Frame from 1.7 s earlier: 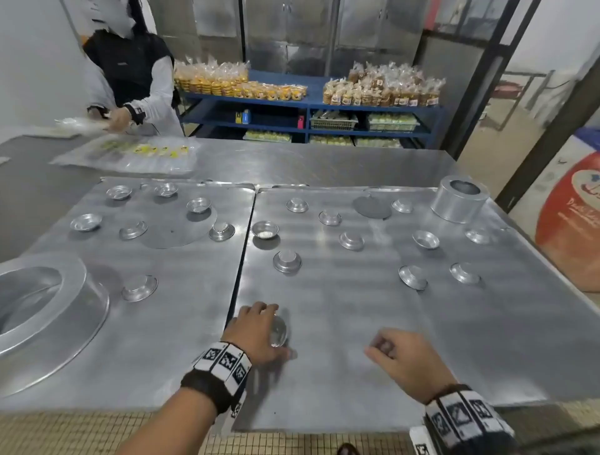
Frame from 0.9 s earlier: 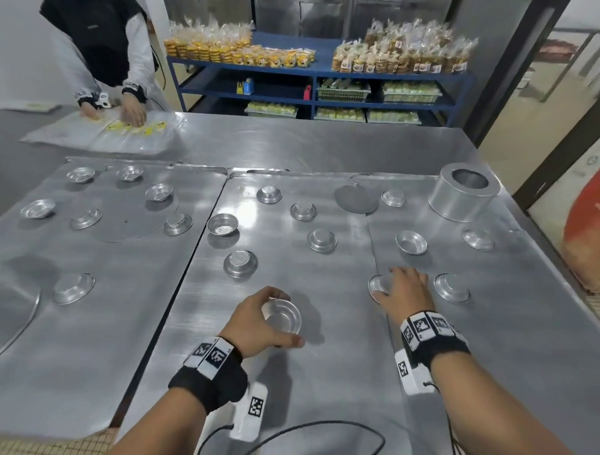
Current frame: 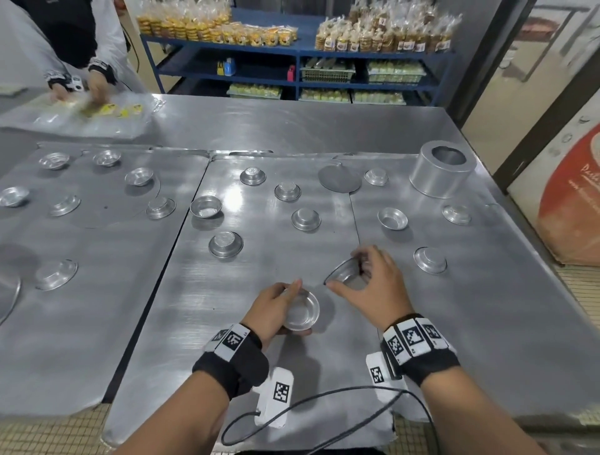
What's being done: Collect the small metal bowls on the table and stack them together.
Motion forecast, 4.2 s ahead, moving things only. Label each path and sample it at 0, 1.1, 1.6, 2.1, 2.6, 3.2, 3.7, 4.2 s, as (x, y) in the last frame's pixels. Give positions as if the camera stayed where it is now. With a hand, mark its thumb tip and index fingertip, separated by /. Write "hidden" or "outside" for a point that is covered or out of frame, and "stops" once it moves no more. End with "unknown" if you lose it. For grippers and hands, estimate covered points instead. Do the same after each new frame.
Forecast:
small metal bowl: (344, 271) (313, 342) (369, 314) (406, 289) (420, 288) (420, 288) hidden hidden
small metal bowl: (430, 260) (430, 260) (430, 260) (430, 259) (433, 255) (409, 266) (388, 278) (377, 273)
left hand: (302, 281)/(306, 295) (313, 335)/(317, 317) (359, 315)/(359, 300) (385, 297)/(386, 284) (394, 296)/(397, 282) (400, 257)/(394, 269) (397, 283)/(383, 269) (390, 277)/(376, 263)
right hand: (327, 288)/(349, 258) (320, 376)/(332, 314) (402, 309)/(402, 285) (427, 261)/(436, 247) (433, 270)/(439, 245) (411, 285)/(422, 254) (408, 295)/(403, 264) (390, 234)/(391, 219)

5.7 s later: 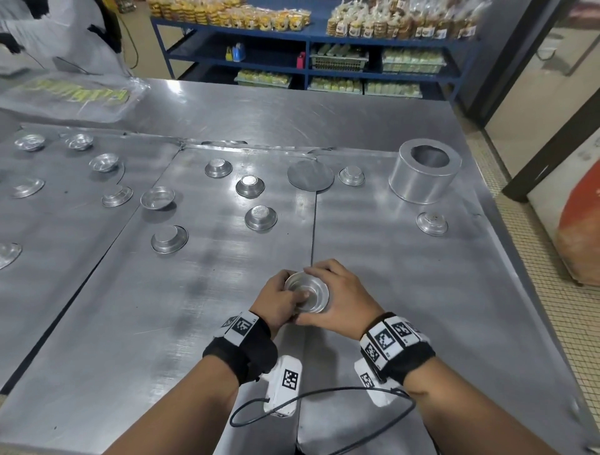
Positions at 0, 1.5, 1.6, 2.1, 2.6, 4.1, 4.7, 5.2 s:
small metal bowl: (307, 292) (341, 279) (337, 282) (299, 310) hidden hidden hidden hidden
small metal bowl: (432, 222) (409, 223) (396, 229) (308, 280) (239, 317) (160, 280) (92, 298) hidden
small metal bowl: (261, 218) (261, 218) (261, 218) (261, 218) (261, 218) (254, 215) (134, 247) (57, 298)
left hand: (305, 296)/(305, 282) (346, 282)/(339, 272) (340, 285)/(336, 275) (303, 266)/(310, 287) (237, 323)/(253, 306) (157, 290)/(172, 273) (111, 280)/(119, 284) (62, 291)/(78, 291)
right hand: (294, 324)/(302, 270) (399, 238)/(415, 212) (383, 244)/(400, 217) (299, 301)/(325, 265) (237, 345)/(262, 309) (249, 226)/(263, 204) (115, 266)/(145, 231) (35, 324)/(61, 285)

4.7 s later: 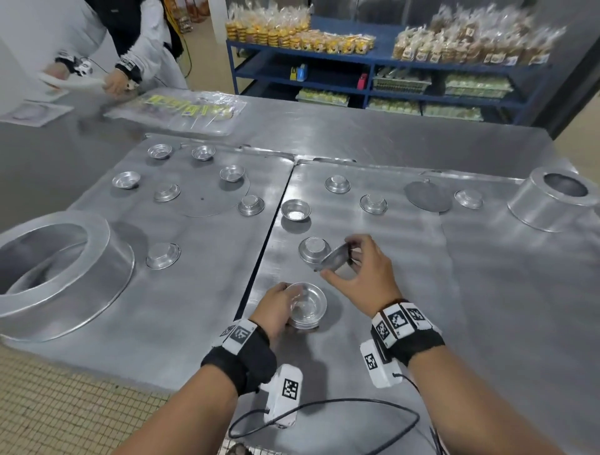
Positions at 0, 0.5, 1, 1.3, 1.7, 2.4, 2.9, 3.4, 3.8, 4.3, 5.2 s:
small metal bowl: (336, 258) (269, 300) (250, 300) (245, 288) (242, 279) (225, 276) (184, 283) hidden hidden hidden hidden
small metal bowl: (314, 249) (314, 249) (314, 249) (312, 251) (313, 249) (276, 241) (196, 257) (161, 280) (130, 299) (115, 317) (153, 295)
small metal bowl: (163, 255) (163, 255) (163, 255) (163, 255) (163, 255) (163, 255) (163, 255) (163, 255) (163, 255) (159, 256) (151, 254)
left hand: (308, 288)/(308, 292) (269, 294)/(273, 295) (244, 298)/(251, 293) (242, 283)/(247, 278) (239, 279)/(243, 274) (221, 272)/(227, 270) (176, 245)/(200, 263) (149, 287)/(160, 275) (111, 297)/(122, 289) (97, 321)/(104, 313) (134, 270)/(152, 280)
right hand: (321, 275)/(343, 244) (262, 323)/(283, 289) (265, 318)/(264, 281) (302, 263)/(305, 247) (298, 253)/(314, 239) (256, 246)/(270, 221) (175, 268)/(195, 241) (145, 297)/(155, 271) (161, 276)/(156, 258) (151, 270)/(161, 242) (133, 272)/(150, 237)

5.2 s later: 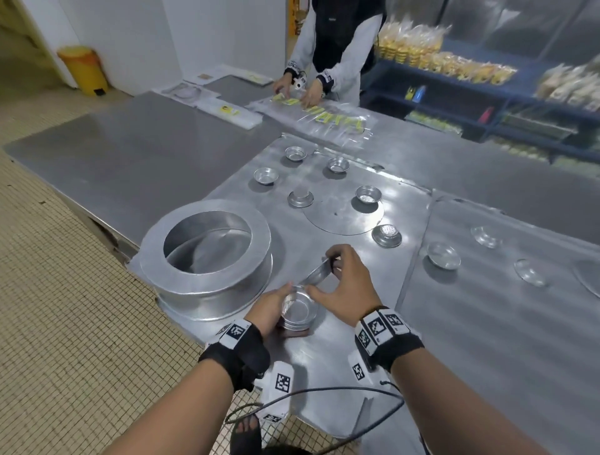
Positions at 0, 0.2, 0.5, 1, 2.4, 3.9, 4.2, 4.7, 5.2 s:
small metal bowl: (297, 309) (310, 312) hidden hidden hidden hidden hidden hidden hidden
small metal bowl: (319, 273) (323, 282) (340, 298) (358, 303) (362, 308) hidden hidden hidden hidden
small metal bowl: (443, 256) (443, 256) (443, 256) (443, 256) (398, 277) (356, 312) (383, 328) (425, 375) (429, 387)
left hand: (297, 283)/(306, 296) (306, 272)/(324, 293) (340, 290)/(348, 300) (364, 303)/(361, 297) (373, 281)/(370, 297) (346, 312)/(358, 305) (375, 324)/(386, 317) (409, 376)/(422, 367) (421, 386)/(422, 375)
right hand: (304, 289)/(325, 257) (317, 302)/(337, 272) (335, 316)/(353, 284) (384, 310)/(383, 283) (381, 290)/(404, 261) (366, 310)/(369, 299) (392, 332)/(393, 327) (437, 384)/(439, 377) (439, 392)/(441, 388)

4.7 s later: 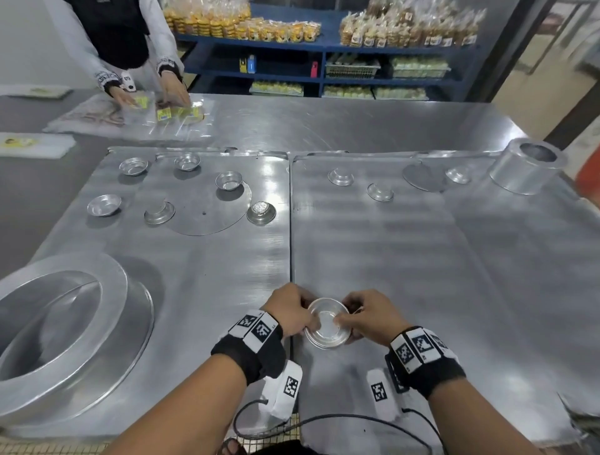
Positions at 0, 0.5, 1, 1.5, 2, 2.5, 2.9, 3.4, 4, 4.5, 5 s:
small metal bowl: (261, 212) (261, 212) (261, 212) (264, 213) (268, 214) (268, 214) (242, 240) (172, 270) hidden hidden hidden
small metal bowl: (380, 191) (380, 191) (380, 191) (380, 187) (380, 188) (363, 195) (296, 208) (164, 246) (106, 256) (84, 242) (91, 245)
left hand: (315, 331)/(323, 317) (329, 332)/(328, 322) (288, 229)/(286, 222) (278, 214)/(261, 207) (276, 210)/(270, 199) (270, 200)/(275, 201) (242, 228)/(246, 229) (165, 234)/(187, 245) (107, 261)/(114, 247) (88, 240)/(93, 233) (93, 245)/(97, 238)
right hand: (339, 323)/(339, 317) (343, 329)/(344, 323) (367, 234)/(371, 229) (371, 201)/(384, 186) (375, 200)/(390, 181) (355, 210)/(371, 180) (284, 224)/(303, 190) (161, 272)/(186, 232) (145, 267)/(134, 238) (152, 217)/(158, 200) (146, 223)/(153, 202)

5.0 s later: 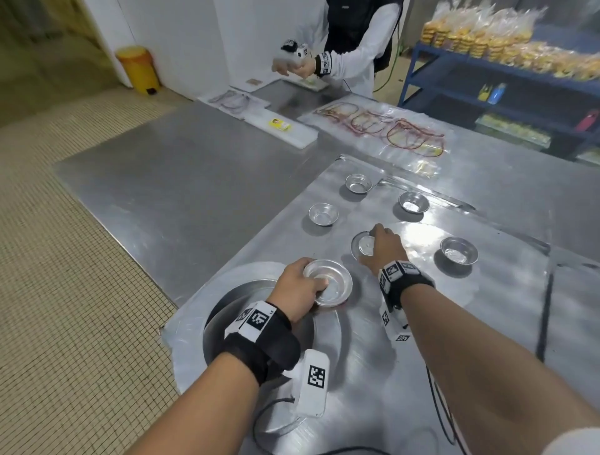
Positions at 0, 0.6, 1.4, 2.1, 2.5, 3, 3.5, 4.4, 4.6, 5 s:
small metal bowl: (327, 282) (312, 284) hidden hidden hidden hidden hidden hidden hidden hidden
small metal bowl: (365, 246) (349, 249) (295, 259) (286, 246) (279, 246) (297, 257) hidden hidden hidden hidden
small metal bowl: (323, 215) (323, 215) (323, 215) (323, 215) (319, 213) (332, 216) (360, 267) (394, 281) (394, 278) (389, 282)
left hand: (331, 285)/(330, 272) (314, 257)/(322, 271) (291, 262)/(295, 250) (285, 240)/(289, 231) (276, 241)/(281, 235) (294, 251)/(298, 248) (362, 271)/(361, 263) (388, 288)/(403, 274) (388, 286)/(403, 271) (384, 290)/(399, 273)
right hand: (357, 257)/(373, 238) (334, 270)/(361, 233) (307, 283)/(311, 246) (315, 224)/(330, 209) (309, 217)/(329, 203) (311, 229)/(335, 200) (335, 287)/(361, 242) (434, 288)/(448, 268) (439, 261)/(459, 251) (437, 245)/(463, 245)

